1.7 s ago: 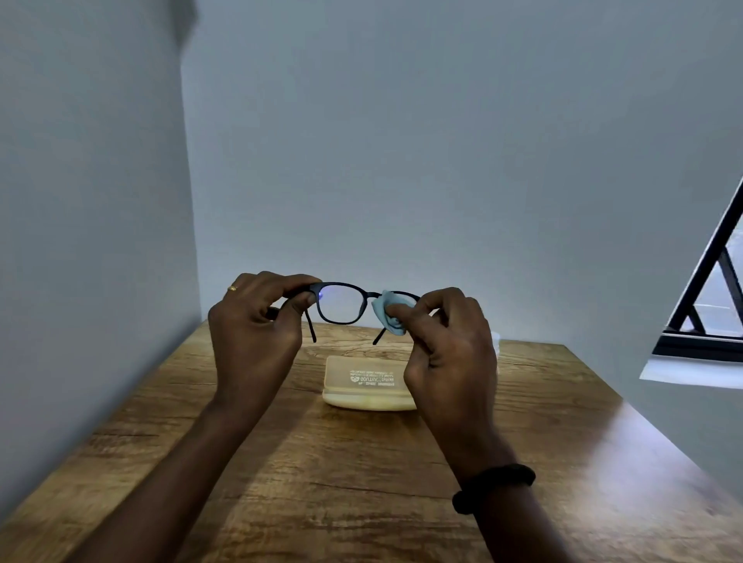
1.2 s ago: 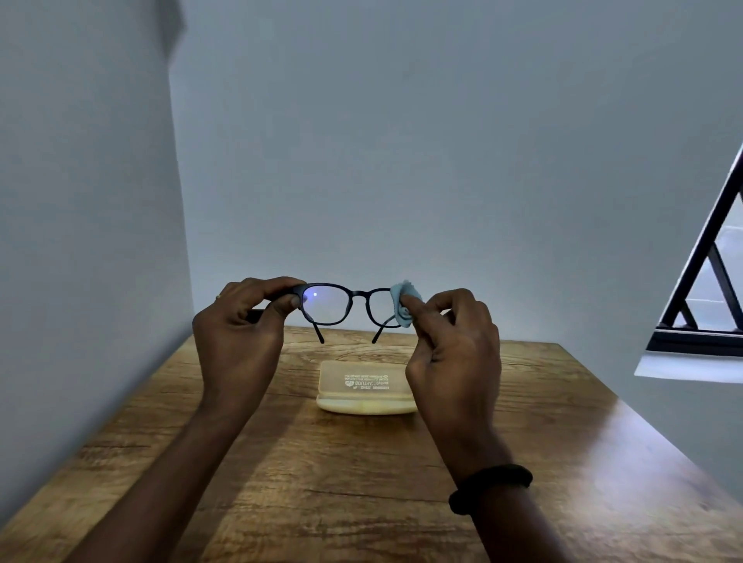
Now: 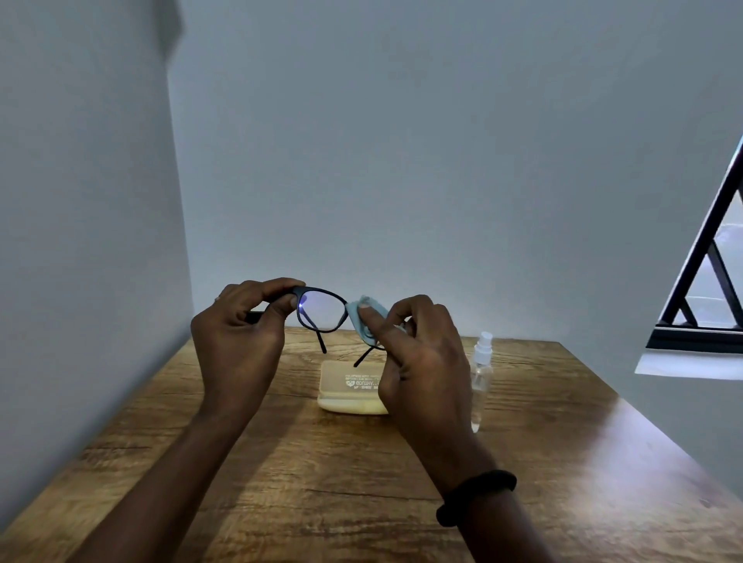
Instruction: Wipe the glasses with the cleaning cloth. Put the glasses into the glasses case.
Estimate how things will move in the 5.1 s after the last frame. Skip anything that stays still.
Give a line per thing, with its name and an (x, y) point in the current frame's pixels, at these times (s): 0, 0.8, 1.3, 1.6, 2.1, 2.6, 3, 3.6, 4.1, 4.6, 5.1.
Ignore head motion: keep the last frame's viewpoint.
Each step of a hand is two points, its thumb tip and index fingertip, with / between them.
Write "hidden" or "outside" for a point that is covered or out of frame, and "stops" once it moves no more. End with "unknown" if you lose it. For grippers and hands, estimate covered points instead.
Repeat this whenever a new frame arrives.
black-framed glasses: (346, 312) (353, 302) (355, 303) (355, 302) (369, 307) (381, 306) (389, 305) (399, 300) (398, 300) (369, 331) (355, 368)
light blue cleaning cloth: (366, 318) (445, 474) (436, 497) stops
left hand: (296, 294)/(300, 281) (293, 287)/(292, 274) (294, 289)/(296, 277) (290, 290)/(294, 278) (307, 295)/(310, 281) (317, 298)/(318, 284) (327, 306)/(328, 287) (328, 308)/(335, 286) (345, 408)/(331, 405) (330, 421)/(311, 404) (320, 421)/(309, 353)
right hand: (405, 344)/(368, 302) (454, 450)/(437, 456) (426, 334)/(425, 329) (422, 318)/(422, 298) (437, 316)/(429, 305) (459, 310)/(441, 298) (462, 304)/(449, 286) (450, 301)/(452, 281) (450, 304)/(453, 286) (421, 329)/(417, 317) (398, 366)/(395, 358)

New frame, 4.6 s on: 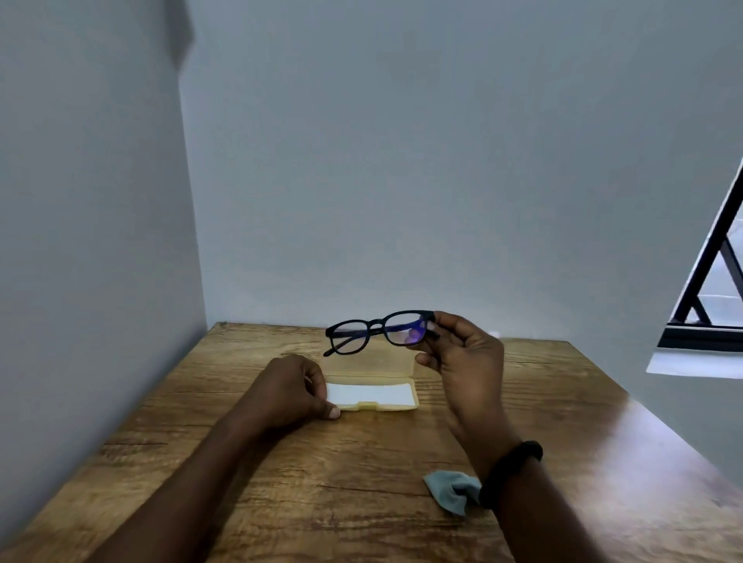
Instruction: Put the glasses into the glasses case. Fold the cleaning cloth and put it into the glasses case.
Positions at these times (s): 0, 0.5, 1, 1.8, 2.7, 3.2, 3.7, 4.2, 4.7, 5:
black-framed glasses: (377, 330) (361, 368) (351, 383) (354, 386) (352, 385) (351, 378) stops
light blue cleaning cloth: (453, 490) (453, 490) (453, 490) (453, 490) (453, 490) (453, 490) (452, 498) (371, 420) (372, 374) (357, 351)
translucent yellow glasses case: (370, 385) (358, 388) (353, 382) (353, 381) (348, 384) (344, 380) stops
left hand: (339, 419)/(320, 402) (330, 418)/(317, 352) (329, 416)/(322, 343) (329, 412)/(319, 341) (330, 411)/(317, 338) (333, 396)/(314, 347) (332, 382)/(315, 354) (334, 362)/(315, 345) (373, 349)/(381, 339) (348, 333)/(355, 330)
right hand: (428, 327)/(425, 316) (406, 364)/(403, 356) (411, 383)/(398, 370) (419, 389)/(409, 379) (408, 378)/(395, 375) (405, 397)/(416, 410) (432, 480)/(433, 464) (392, 392)/(395, 388) (404, 339)/(394, 338) (403, 341)/(396, 337)

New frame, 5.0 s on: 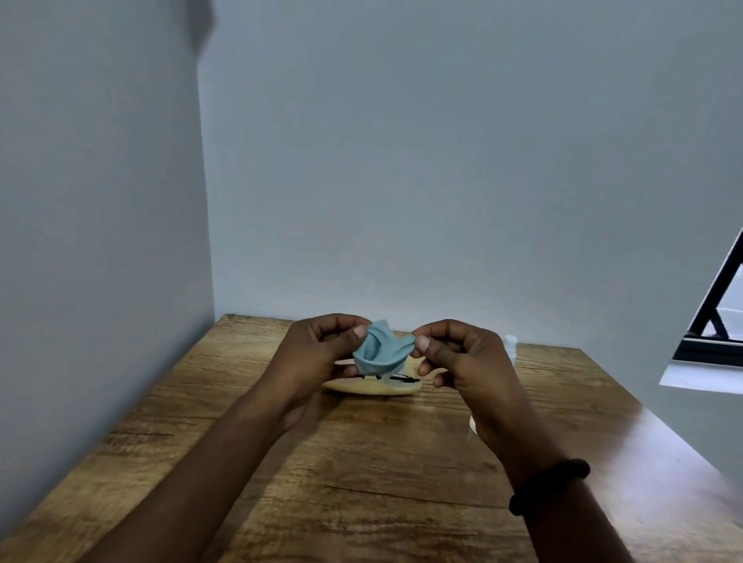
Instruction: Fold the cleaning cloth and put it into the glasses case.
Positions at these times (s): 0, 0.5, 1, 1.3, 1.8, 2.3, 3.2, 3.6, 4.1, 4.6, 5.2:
light blue cleaning cloth: (382, 351) (348, 359) (353, 374) (359, 378) (390, 368) (385, 379) (401, 364) (412, 446) outside (427, 560) (430, 521)
left hand: (363, 331)/(370, 328) (343, 315)/(354, 309) (350, 334)/(368, 325) (357, 337)/(374, 330) (374, 318)/(372, 336) (379, 337)/(385, 345) (342, 313)/(346, 320) (346, 424)/(348, 429) outside (350, 507)/(354, 503) (364, 461)/(366, 462)
right hand: (419, 342)/(412, 338) (386, 370)/(387, 379) (358, 375)/(367, 347) (369, 368)/(374, 360) (400, 339)/(397, 339) (390, 348)/(393, 350) (455, 316)/(446, 319) (460, 428)/(456, 431) outside (475, 511)/(473, 522) (472, 472)/(472, 483)

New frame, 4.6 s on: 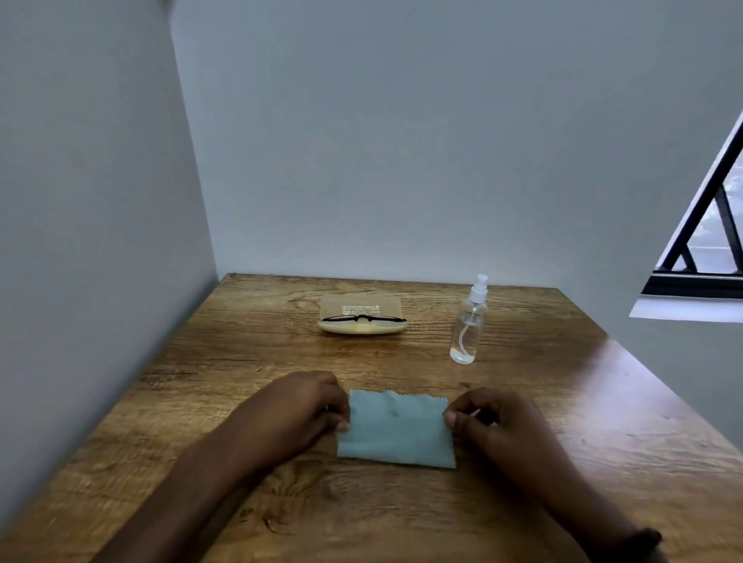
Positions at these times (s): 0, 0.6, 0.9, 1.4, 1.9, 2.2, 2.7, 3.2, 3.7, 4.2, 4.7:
light blue cleaning cloth: (396, 430) (402, 416) (402, 417) (375, 408) (369, 413) (429, 418) (425, 415) (381, 405) (397, 412) (414, 420) (421, 421)
left hand: (346, 418)/(350, 415) (358, 386)/(360, 386) (361, 384)/(360, 382) (361, 385)/(357, 374) (361, 376)/(358, 374) (350, 383)/(355, 380) (355, 382)/(350, 381) (361, 371)/(355, 379) (405, 370)/(401, 363) (433, 390)/(432, 381) (441, 370)/(439, 373)
right hand: (446, 414)/(444, 421) (447, 388)/(447, 396) (449, 390)/(447, 385) (340, 459)/(348, 421) (361, 424)/(359, 407) (335, 440)/(340, 435) (338, 427)/(342, 433) (364, 401)/(362, 404) (415, 410)/(416, 422) (448, 426)/(442, 434) (456, 438)/(461, 431)

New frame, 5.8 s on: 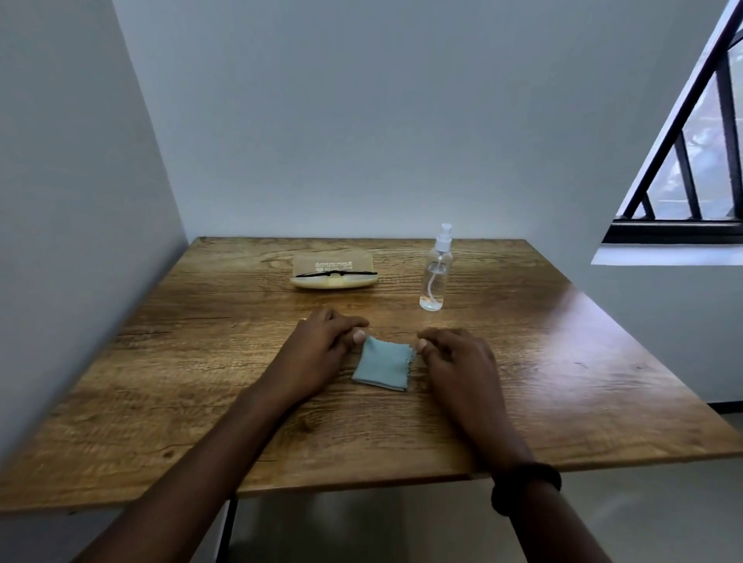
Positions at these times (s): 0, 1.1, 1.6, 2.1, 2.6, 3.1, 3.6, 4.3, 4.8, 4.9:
light blue cleaning cloth: (384, 363) (386, 359) (383, 365) (380, 370) (381, 370) (382, 372) (381, 372) (356, 314) (332, 250) (333, 251)
left hand: (363, 329)/(368, 316) (369, 346)/(372, 318) (361, 355)/(371, 323) (353, 362)/(369, 350) (346, 350)/(360, 352) (372, 365)/(369, 350) (364, 363)/(362, 355) (336, 308)/(324, 288) (317, 245)/(309, 237) (319, 246)/(315, 241)
right hand: (419, 342)/(418, 328) (410, 346)/(406, 328) (403, 359)/(395, 345) (402, 369)/(392, 363) (426, 342)/(408, 339) (393, 369)/(396, 351) (395, 368)/(397, 363) (375, 306)/(379, 292) (340, 239)/(350, 238) (341, 242)/(351, 241)

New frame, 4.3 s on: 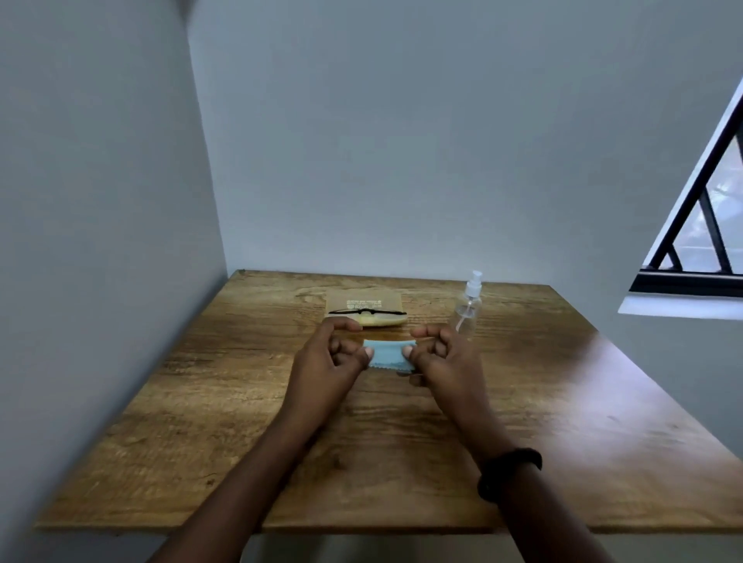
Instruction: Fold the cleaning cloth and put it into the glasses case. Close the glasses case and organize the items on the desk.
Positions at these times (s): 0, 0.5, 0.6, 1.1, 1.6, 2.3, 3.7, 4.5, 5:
light blue cleaning cloth: (389, 355) (364, 290) (365, 292) (366, 309) (367, 316) (365, 317) hidden hidden hidden
translucent yellow glasses case: (366, 309) (366, 309) (366, 309) (366, 309) (366, 309) (356, 312) (354, 319) stops
left hand: (370, 349)/(359, 329) (351, 285)/(344, 277) (352, 286)/(348, 281) (351, 295)/(352, 299) (352, 306)/(354, 307) (352, 334)/(328, 277) (340, 337)/(334, 308) (340, 330)/(333, 304) (339, 329)/(333, 303)
right hand: (407, 348)/(411, 335) (372, 280)/(381, 279) (373, 283)/(382, 282) (379, 302)/(382, 300) (381, 307)/(388, 307) (381, 306)/(387, 308) (367, 333)/(374, 299) stops

